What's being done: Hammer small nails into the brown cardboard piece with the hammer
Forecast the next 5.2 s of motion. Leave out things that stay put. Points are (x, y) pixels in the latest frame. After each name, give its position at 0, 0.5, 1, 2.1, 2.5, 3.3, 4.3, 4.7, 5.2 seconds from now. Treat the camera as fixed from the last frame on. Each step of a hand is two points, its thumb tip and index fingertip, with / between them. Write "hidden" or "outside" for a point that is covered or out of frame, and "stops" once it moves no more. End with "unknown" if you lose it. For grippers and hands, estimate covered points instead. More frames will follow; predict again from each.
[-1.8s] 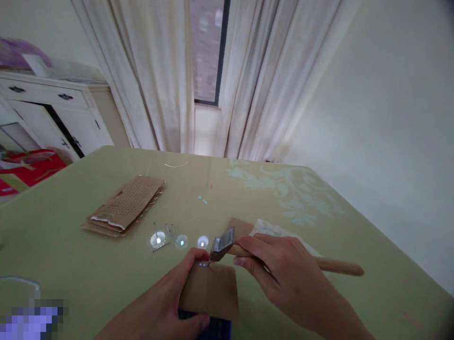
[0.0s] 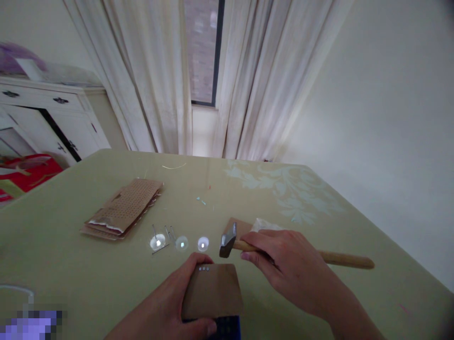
small steel nail: (160, 249) (159, 249) (200, 255) (212, 264) (212, 263) (213, 262) (215, 265) stops
left hand: (203, 326)/(210, 261) (154, 248)/(154, 255) (191, 253)/(192, 252) (206, 257)/(211, 261) (206, 256)/(211, 261) (210, 259)/(213, 265) (211, 262)/(215, 270) (212, 264)/(214, 271) (211, 284)/(214, 259)
right hand: (244, 252)/(245, 256) (245, 249)/(243, 253) (242, 248)/(248, 255) (239, 249)/(247, 256) (238, 249)/(248, 256) (240, 247)/(237, 247) (237, 256)/(238, 261) stops

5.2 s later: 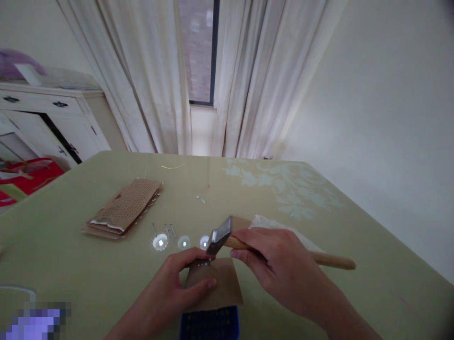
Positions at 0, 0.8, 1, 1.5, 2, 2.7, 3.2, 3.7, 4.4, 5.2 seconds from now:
hammer with wooden handle: (258, 248) (249, 256) (255, 251) (259, 247) (260, 246) (258, 246) (257, 247) stops
brown cardboard piece: (214, 284) (212, 286) (210, 287) (206, 291) stops
small steel nail: (206, 263) (202, 268) (201, 269) (199, 270) (199, 270) hidden hidden hidden hidden hidden
small steel nail: (210, 262) (206, 267) (205, 268) (202, 270) (202, 270) hidden hidden hidden hidden hidden
small steel nail: (155, 230) (155, 230) (155, 230) (158, 230) (160, 229) (205, 261) stops
left hand: (211, 279)/(212, 255) (211, 279)/(214, 260) (210, 281)/(210, 263) (157, 229)/(156, 226) (160, 229)/(164, 228) (201, 259)/(203, 263) (202, 260)/(204, 266) (203, 262)/(208, 268) stops
right hand: (235, 250)/(237, 257) (231, 262)/(235, 267) (233, 256)/(235, 259) (238, 249)/(239, 254) (237, 249)/(239, 253) (237, 250)/(239, 254) (236, 251)/(238, 255) (233, 252)/(235, 258) (232, 250)/(235, 256) (232, 254)/(236, 260)

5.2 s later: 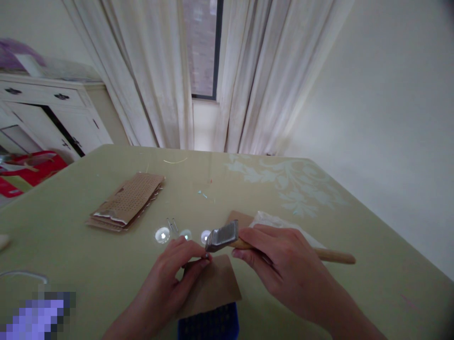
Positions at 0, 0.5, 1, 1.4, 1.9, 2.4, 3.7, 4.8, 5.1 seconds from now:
hammer with wooden handle: (259, 246) (259, 248) (257, 251) (258, 250) (258, 249) (253, 255) (262, 245) stops
small steel nail: (208, 255) hidden hidden hidden (210, 262) hidden (206, 265) hidden hidden
small steel nail: (170, 225) (170, 225) (170, 225) (170, 225) (170, 225) (170, 225) (169, 226) (204, 252) (203, 255)
left hand: (205, 258)/(208, 263) (205, 258)/(211, 263) (206, 258)/(211, 262) (206, 259)/(211, 263) (209, 266)/(212, 262) (208, 274)/(213, 259) (161, 226)/(170, 225) (197, 248)/(199, 249) (202, 248)/(207, 241)
right hand: (236, 250)/(240, 255) (235, 254)/(238, 259) (234, 255)/(233, 256) (235, 253)/(235, 256) (234, 253)/(236, 259) (234, 260)/(236, 264) (239, 245)/(235, 247) (239, 245)/(240, 248) (240, 245)/(241, 249)

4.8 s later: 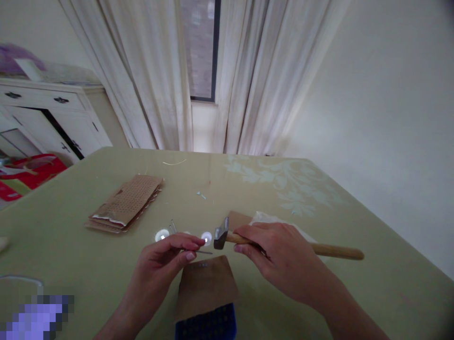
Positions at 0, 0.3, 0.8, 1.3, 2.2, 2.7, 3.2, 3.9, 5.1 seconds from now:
hammer with wooden handle: (261, 243) (261, 243) (260, 244) (259, 244) (258, 246) (259, 243) (258, 253) (256, 256) (256, 250)
small steel nail: (202, 252) (201, 255) (209, 259) (210, 259) (212, 259) (210, 257) hidden hidden (210, 261)
left hand: (195, 248)/(197, 249) (200, 249)/(205, 241) (204, 252)/(208, 258) (204, 252)/(209, 260) (206, 253)/(210, 260) (208, 255)/(211, 260) (208, 258)/(211, 264) (210, 259)/(211, 266) (208, 276)/(209, 251)
right hand: (237, 245)/(238, 248) (238, 245)/(239, 248) (238, 246)/(240, 250) (237, 247)/(239, 252) (236, 249)/(238, 254) (235, 247)/(237, 253) (235, 254)/(232, 255) (234, 257)/(237, 262) (233, 255)/(235, 260)

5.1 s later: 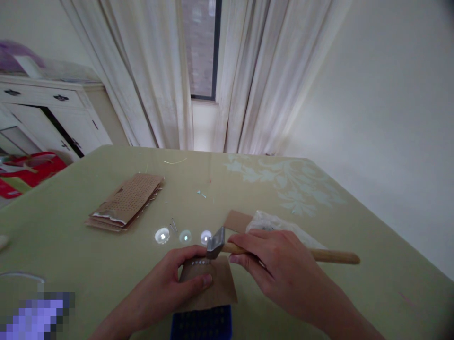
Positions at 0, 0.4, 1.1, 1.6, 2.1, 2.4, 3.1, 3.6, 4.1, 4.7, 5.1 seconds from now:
hammer with wooden handle: (256, 250) (255, 250) (246, 258) (258, 247) (259, 244) (259, 245) (261, 243) (267, 238) (284, 229) (250, 231) (259, 259)
brown cardboard piece: (206, 283) (206, 283) (208, 293) stops
blue plastic basket: (201, 322) (202, 322) (210, 325) (210, 329) stops
small steel nail: (172, 227) (172, 227) (172, 227) (171, 228) (169, 229) (162, 236) (206, 258) (209, 261) (207, 258) (205, 258) (198, 259)
left hand: (208, 275)/(209, 250) (209, 276)/(213, 253) (207, 281)/(211, 269) (186, 236)/(187, 236) (168, 228)/(169, 228) (159, 236)/(158, 240) (201, 250)/(205, 255) (205, 254)/(209, 262) (202, 253)/(204, 260) (200, 250)/(203, 256) (195, 246)/(201, 252)
right hand: (233, 255)/(235, 259) (233, 254)/(235, 259) (228, 266)/(227, 268) (236, 252)/(230, 251) (236, 248)/(236, 251) (236, 247)/(233, 248) (237, 245)/(241, 249) (240, 236)/(242, 241) (258, 221)/(252, 223) (240, 228)/(240, 233) (249, 254)/(250, 263)

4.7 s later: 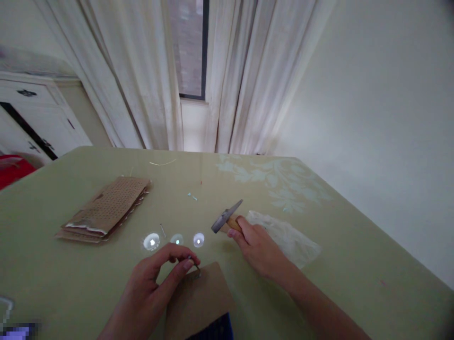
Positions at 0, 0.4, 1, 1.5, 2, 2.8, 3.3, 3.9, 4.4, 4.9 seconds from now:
hammer with wooden handle: (243, 231) (252, 260) (313, 322) (270, 263) (291, 236) (287, 335) outside (309, 303) (261, 241) (268, 246)
small steel nail: (196, 265) (186, 269) (185, 281) (190, 281) (193, 269) (183, 267) (182, 281) (187, 282) (192, 275) (198, 275)
left hand: (191, 257)/(194, 263) (185, 253)/(191, 259) (187, 256)/(192, 258) (189, 257)/(194, 261) (186, 260)/(187, 256) (181, 257)/(182, 252) (183, 262)/(186, 258) (190, 259)/(197, 260) (193, 256)/(200, 263) (200, 260)/(202, 263)
right hand: (232, 229)/(233, 235) (242, 255)/(243, 265) (299, 317)/(286, 321) (258, 254)/(255, 264) (271, 220)/(275, 236) (274, 324)/(263, 306) outside/(280, 317) (283, 288)/(286, 307) (226, 233)/(224, 237) (233, 237)/(230, 239)

